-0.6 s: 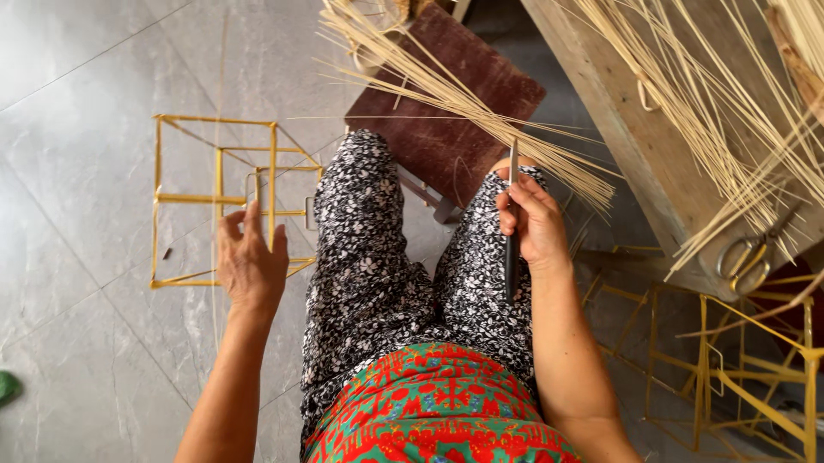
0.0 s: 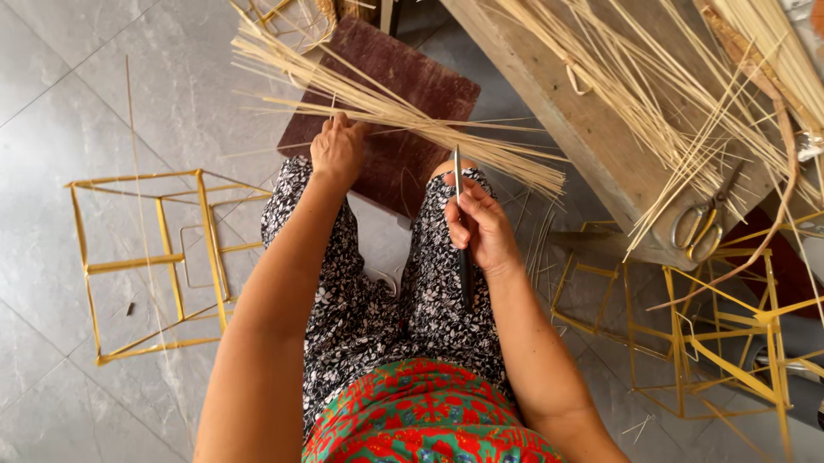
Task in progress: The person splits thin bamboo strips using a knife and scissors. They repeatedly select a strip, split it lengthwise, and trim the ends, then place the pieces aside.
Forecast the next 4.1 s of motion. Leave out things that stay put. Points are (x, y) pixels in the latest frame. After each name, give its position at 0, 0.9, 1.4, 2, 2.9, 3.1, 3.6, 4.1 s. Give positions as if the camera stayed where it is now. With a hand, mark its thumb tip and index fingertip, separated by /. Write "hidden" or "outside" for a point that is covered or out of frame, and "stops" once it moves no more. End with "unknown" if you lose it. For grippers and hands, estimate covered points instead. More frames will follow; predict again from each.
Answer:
black-handled knife: (461, 225) (467, 239) (446, 334) (564, 325) (508, 349) (546, 333) (665, 310) (489, 383)
thin bamboo strip: hidden hidden (425, 307) (389, 373) (443, 347) (454, 340) (409, 321) (519, 342)
left hand: (357, 136)/(368, 129) (357, 156)/(346, 159) (370, 356)/(369, 344) (296, 426)/(301, 415) (407, 388)/(406, 374) (388, 398)/(387, 385) (312, 405)/(317, 391) (399, 408)/(402, 396)
right hand: (465, 196)/(449, 179) (467, 211)/(456, 185) (438, 323)/(424, 285) (576, 303)/(565, 274) (503, 328)/(486, 298) (553, 302)/(539, 277) (686, 275)/(686, 259) (484, 369)/(462, 331)

